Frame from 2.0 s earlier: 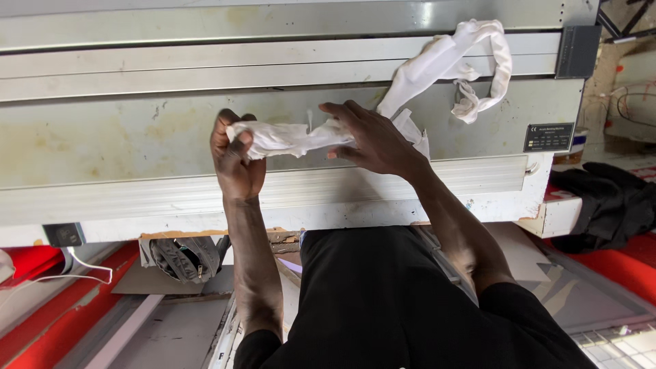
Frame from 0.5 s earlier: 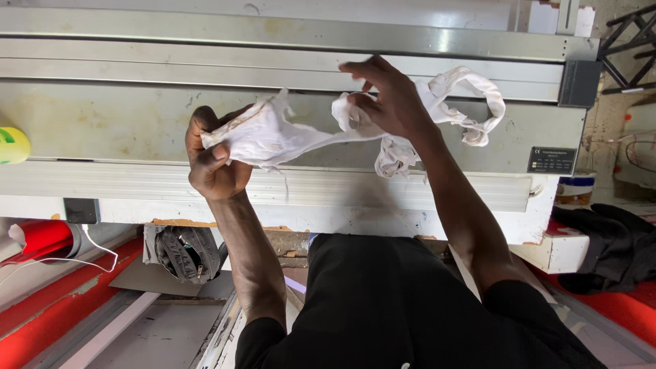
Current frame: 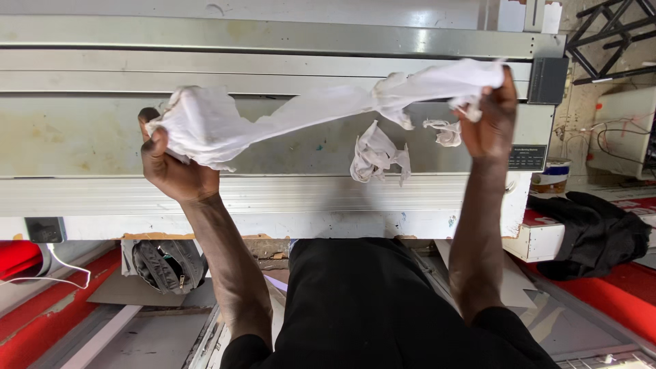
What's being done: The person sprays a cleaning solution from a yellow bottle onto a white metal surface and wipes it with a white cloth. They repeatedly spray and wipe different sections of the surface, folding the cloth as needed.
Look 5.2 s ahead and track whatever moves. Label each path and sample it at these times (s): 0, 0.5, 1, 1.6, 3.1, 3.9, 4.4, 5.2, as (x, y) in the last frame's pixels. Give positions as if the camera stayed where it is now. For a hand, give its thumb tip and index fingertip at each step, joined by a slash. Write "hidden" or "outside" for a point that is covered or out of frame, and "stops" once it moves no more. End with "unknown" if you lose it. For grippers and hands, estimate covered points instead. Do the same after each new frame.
long white cloth with a stained end: (313, 108) (341, 122) (218, 132) (351, 130) (260, 133) (253, 83) (236, 121) (199, 133)
left hand: (165, 140)/(159, 130) (213, 120)/(209, 112) (50, 130)/(54, 73) (314, 136)/(297, 112) (250, 116)/(252, 93) (240, 135)/(227, 108) (216, 68)/(213, 64) (136, 70)/(130, 36)
right hand: (474, 97)/(486, 72) (478, 119)/(510, 87) (432, 129)/(431, 111) (528, 131)/(553, 100) (400, 138)/(417, 76) (305, 69)/(295, 61) (258, 154)/(260, 151) (224, 158)/(223, 153)

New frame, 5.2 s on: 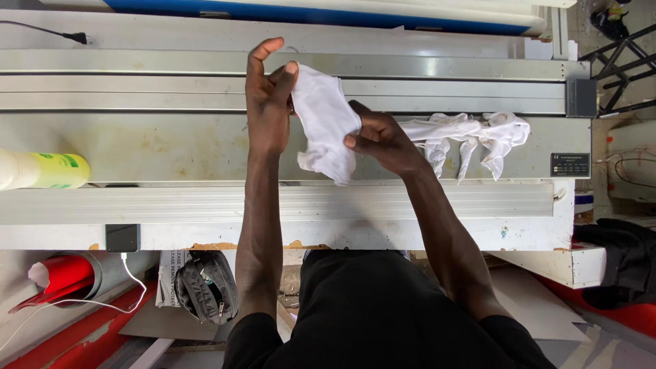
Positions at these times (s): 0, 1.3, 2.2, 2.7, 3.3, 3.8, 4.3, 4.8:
yellow spray bottle with green nozzle: (33, 170) (33, 170) (34, 196) (130, 174) (100, 162) (74, 157) (53, 180) outside
long white cloth with a stained end: (326, 123) (393, 117) (203, 72) (210, 66) (205, 61) (208, 68) stops
left hand: (294, 70)/(284, 50) (441, 189)/(437, 165) (3, 140)/outside (116, 110)/(106, 108) (85, 91)/(83, 94) (61, 94)/(53, 100) (38, 119)/(26, 132) outside
right hand: (345, 144)/(341, 142) (390, 89)/(371, 100) (198, 66)/(195, 60) (212, 66)/(208, 58) (205, 66)/(193, 49) (155, 59)/(157, 65) (157, 60)/(161, 62) (159, 56)/(156, 57)

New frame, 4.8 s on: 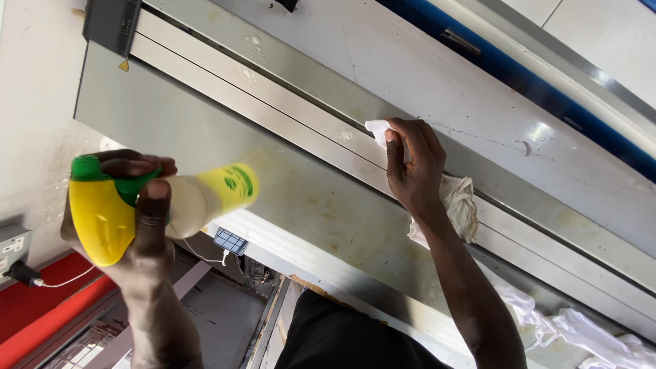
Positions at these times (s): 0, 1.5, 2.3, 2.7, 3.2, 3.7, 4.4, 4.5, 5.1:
yellow spray bottle with green nozzle: (169, 205) (188, 169) stops
long white cloth with a stained end: (446, 203) (432, 190) (424, 197) (381, 153) (436, 184) (435, 183) (428, 182) (432, 192) (418, 213)
left hand: (164, 182)/(145, 165) (332, 148)/(338, 136) (293, 186)/(289, 175) (285, 186)/(285, 178) (285, 186)/(286, 180) (302, 186)/(298, 176) (292, 187)/(296, 184) stops
right hand: (394, 135)/(387, 129) (384, 138)/(381, 129) (342, 173)/(348, 143) (296, 163)/(296, 118) (401, 157)/(383, 143) (392, 141)/(374, 138) (382, 134)/(362, 134) (401, 154)/(365, 136) (410, 160)/(394, 153)

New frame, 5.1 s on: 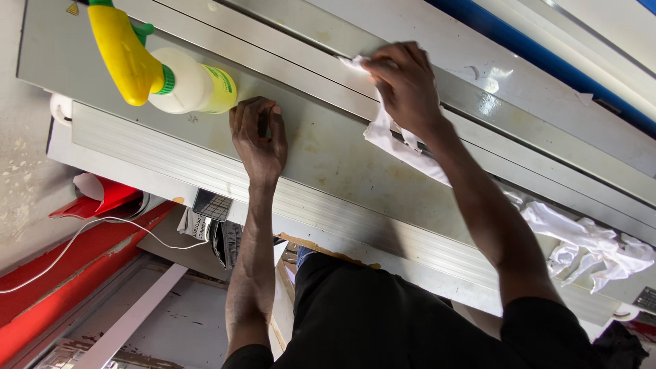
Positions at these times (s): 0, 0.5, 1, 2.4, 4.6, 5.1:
yellow spray bottle with green nozzle: (167, 78) (167, 78) (167, 78) (119, 76) (88, 64) (101, 65)
long white cloth with a stained end: (395, 128) (392, 129) (326, 87) hidden (163, 20) (278, 56)
left hand: (273, 114)/(276, 112) (276, 112)/(279, 111) (275, 113)/(275, 112) (157, 87)/(156, 79) (166, 73)/(109, 61) (180, 76)/(126, 65)
right hand: (380, 79)/(364, 71) (393, 85)/(366, 76) (316, 42)/(287, 39) unknown

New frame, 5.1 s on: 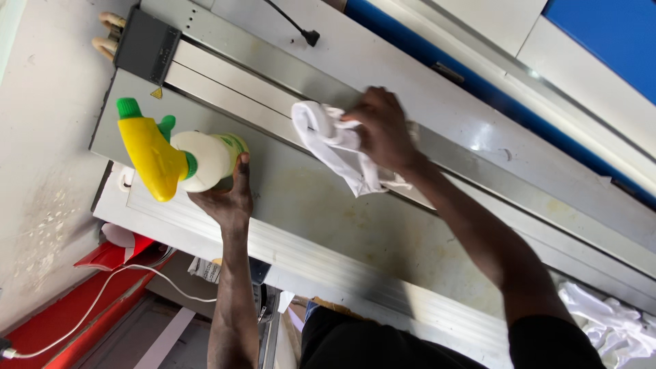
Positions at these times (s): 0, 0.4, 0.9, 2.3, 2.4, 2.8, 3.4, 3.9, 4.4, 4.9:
yellow spray bottle with green nozzle: (190, 161) (188, 163) (183, 158) (298, 179) (303, 184) (348, 196) (377, 200) (357, 199) (348, 199) (368, 198)
long white cloth with a stained end: (336, 141) (210, 81) (301, 127) (359, 147) (391, 164) (438, 178) (519, 221) (515, 216) (442, 187) (441, 181)
left hand: (248, 160)/(202, 152) (242, 163)/(192, 148) (238, 161)/(179, 157) (310, 181)/(284, 169) (314, 187)/(287, 176) (354, 199)/(335, 186) (375, 197)/(357, 183) (358, 195)/(340, 178) (354, 197)/(335, 178) (349, 198)/(354, 188)
right hand: (351, 130)/(341, 124) (173, 12)/outside (327, 118)/(306, 102) (385, 164)/(376, 151) (421, 186)/(413, 171) (442, 191)/(443, 181) (541, 226)/(537, 223) (531, 221)/(525, 220) (454, 190)/(444, 187) (450, 188)/(452, 191)

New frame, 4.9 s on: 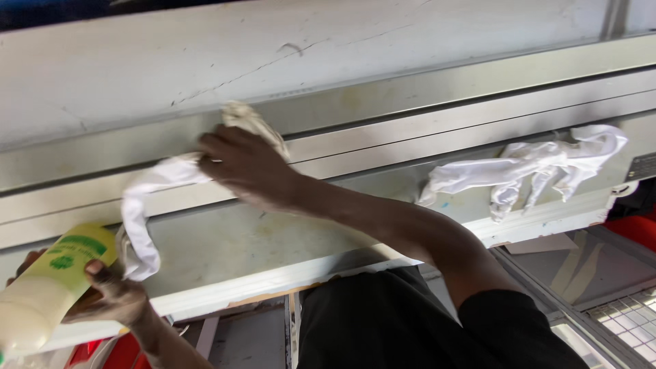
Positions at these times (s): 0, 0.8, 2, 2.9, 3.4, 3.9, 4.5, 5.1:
yellow spray bottle with green nozzle: (39, 299) (304, 289) (415, 255) (496, 220) (467, 218) (519, 238) stops
long white cloth with a stained end: (190, 169) (419, 104) outside (606, 94) outside outside outside (561, 137)
bunch of tattered white rags: (531, 166) (531, 166) (531, 166) (531, 166) (531, 166) (531, 166) (498, 170) (482, 201)
left hand: (86, 270)/(20, 296) (293, 233)/(245, 229) (394, 208)/(368, 196) (451, 180)/(411, 202) (425, 179)/(391, 208) (471, 225)/(422, 237) (508, 184)/(529, 169) (489, 203)/(502, 213)
right hand: (218, 162)/(215, 169) (375, 152)/(367, 144) outside (646, 91)/(654, 83) outside outside (648, 162)/outside (514, 183)/(534, 169)

